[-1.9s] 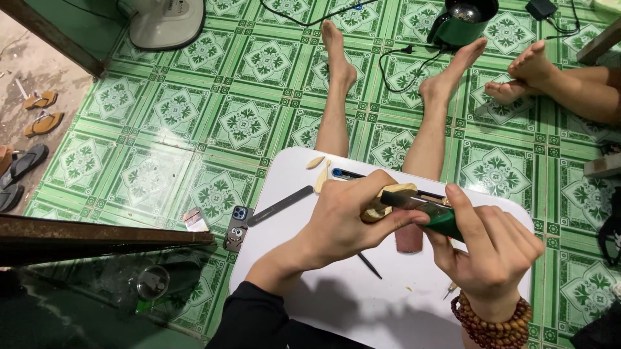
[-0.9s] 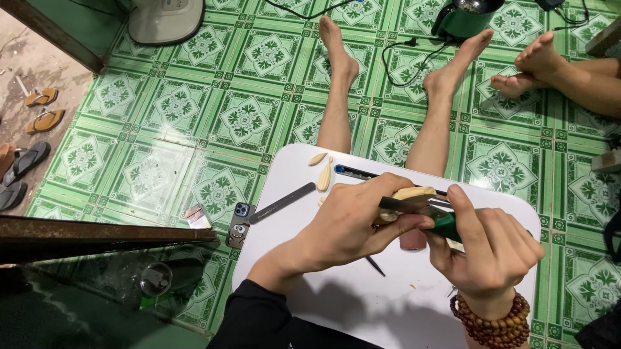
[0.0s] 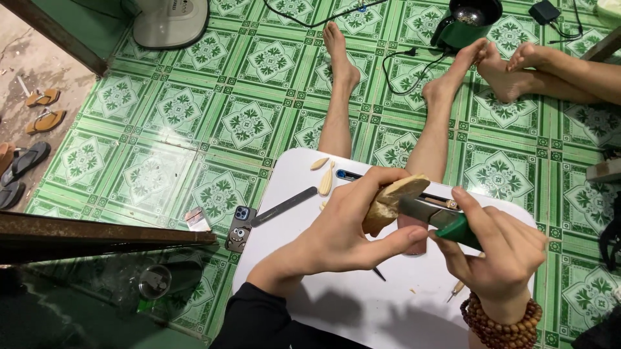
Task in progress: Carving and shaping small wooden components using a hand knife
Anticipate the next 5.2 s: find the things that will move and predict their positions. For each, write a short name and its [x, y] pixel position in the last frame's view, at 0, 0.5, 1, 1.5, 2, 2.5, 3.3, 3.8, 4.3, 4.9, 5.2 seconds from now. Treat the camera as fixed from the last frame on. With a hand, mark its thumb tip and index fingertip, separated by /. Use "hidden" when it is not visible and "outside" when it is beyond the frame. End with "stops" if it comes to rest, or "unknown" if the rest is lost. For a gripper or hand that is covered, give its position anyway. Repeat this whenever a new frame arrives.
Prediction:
green-handled knife: [448, 222] [439, 224] [440, 222] [442, 218] [469, 220] [442, 220] [454, 219] [447, 224] [441, 220] [462, 219] [440, 225]
partly carved piece of wood: [392, 199] [392, 201] [394, 201] [397, 198] [393, 199] [403, 200] [399, 203] [402, 203] [404, 203] [398, 199] [396, 201]
left hand: [421, 235]/[411, 185] [414, 224]/[411, 182] [411, 224]/[414, 181] [417, 219]/[410, 182] [428, 224]/[407, 193] [424, 228]/[421, 181] [428, 222]/[422, 187] [430, 235]/[424, 187] [428, 223]/[418, 188] [433, 235]/[416, 183] [428, 230]/[414, 187]
right hand: [437, 236]/[459, 191] [430, 236]/[449, 191] [436, 235]/[451, 191] [439, 234]/[457, 188] [451, 230]/[483, 188] [438, 236]/[454, 189] [444, 235]/[469, 188] [440, 236]/[464, 192] [439, 235]/[458, 190] [446, 235]/[475, 188] [435, 239]/[451, 194]

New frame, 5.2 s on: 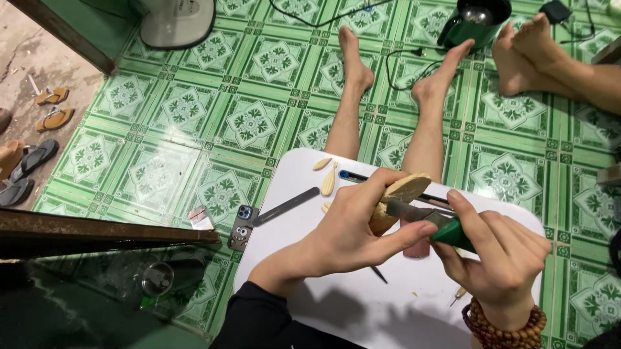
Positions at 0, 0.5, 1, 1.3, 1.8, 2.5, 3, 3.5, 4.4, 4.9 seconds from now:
green-handled knife: [441, 224] [451, 219] [454, 222] [454, 221] [454, 225] [447, 227] [444, 228] [454, 224] [447, 224] [487, 227]
partly carved piece of wood: [397, 199] [396, 199] [391, 194] [393, 197] [398, 199] [400, 211] stops
left hand: [429, 229]/[416, 185] [422, 224]/[417, 182] [422, 228]/[415, 179] [419, 219]/[411, 183] [429, 234]/[413, 195] [434, 234]/[411, 209] [436, 243]/[423, 206] [436, 231]/[415, 208] [433, 231]/[422, 197] [440, 234]/[422, 204]
right hand: [436, 238]/[454, 193] [442, 233]/[463, 189] [445, 237]/[463, 191] [444, 234]/[469, 189] [448, 242]/[470, 194] [444, 244]/[471, 195] [441, 241]/[461, 195] [446, 242]/[475, 193] [443, 239]/[465, 193] [468, 242]/[515, 196]

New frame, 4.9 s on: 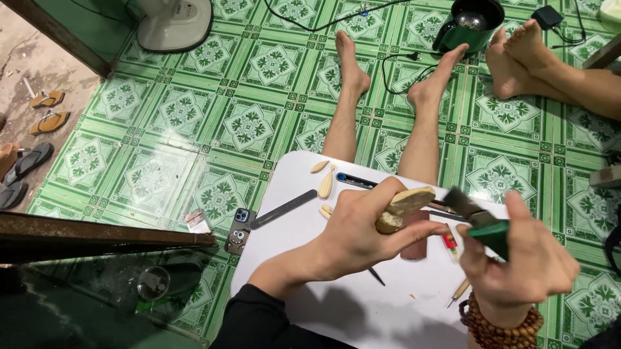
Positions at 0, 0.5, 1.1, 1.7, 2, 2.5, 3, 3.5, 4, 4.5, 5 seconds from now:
green-handled knife: [484, 223] [444, 222] [454, 220] [452, 220] [445, 217] [446, 216] [454, 219] [443, 217] [440, 219] [455, 217] [447, 219]
partly carved piece of wood: [403, 207] [410, 203] [406, 209] [400, 197] [412, 196] [410, 199] [403, 208] [413, 198] [412, 202] [406, 203] [408, 199]
left hand: [438, 230]/[420, 201] [432, 234]/[430, 189] [438, 228]/[420, 201] [431, 226]/[425, 180] [430, 222]/[432, 180] [429, 223]/[428, 188] [434, 225]/[419, 203] [433, 223]/[430, 182] [431, 226]/[425, 186] stops
right hand: [466, 238]/[510, 193] [437, 235]/[459, 190] [445, 238]/[473, 192] [443, 234]/[467, 186] [439, 227]/[458, 184] [443, 231]/[462, 185] [448, 236]/[479, 190] [440, 236]/[459, 187] [435, 235]/[460, 188] [442, 233]/[474, 188] [441, 234]/[461, 188]

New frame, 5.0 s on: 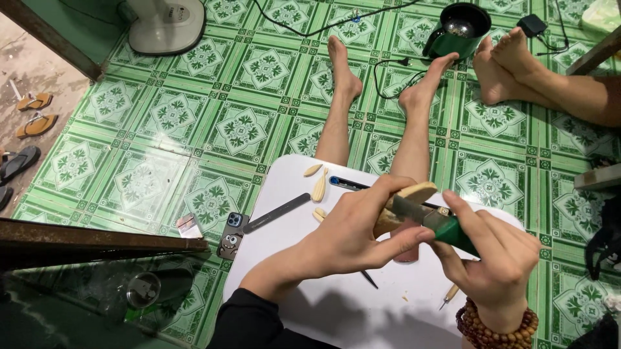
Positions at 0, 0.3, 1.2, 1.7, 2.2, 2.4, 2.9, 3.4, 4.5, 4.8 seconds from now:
green-handled knife: [440, 224] [437, 224] [440, 226] [437, 223] [446, 221] [454, 223] [433, 223] [443, 222] [464, 225] [438, 223]
left hand: [426, 236]/[419, 192] [424, 237]/[420, 193] [426, 238]/[414, 189] [421, 230]/[416, 191] [427, 229]/[412, 199] [431, 239]/[415, 194] [420, 230]/[417, 191] [427, 228]/[418, 198] [437, 234]/[424, 204] [431, 233]/[427, 195]
right hand: [433, 239]/[452, 194] [430, 236]/[446, 197] [431, 240]/[451, 193] [433, 238]/[451, 191] [438, 237]/[469, 192] [443, 239]/[474, 192] [431, 236]/[450, 191] [440, 240]/[468, 193] [454, 243]/[488, 193] [431, 238]/[454, 192]

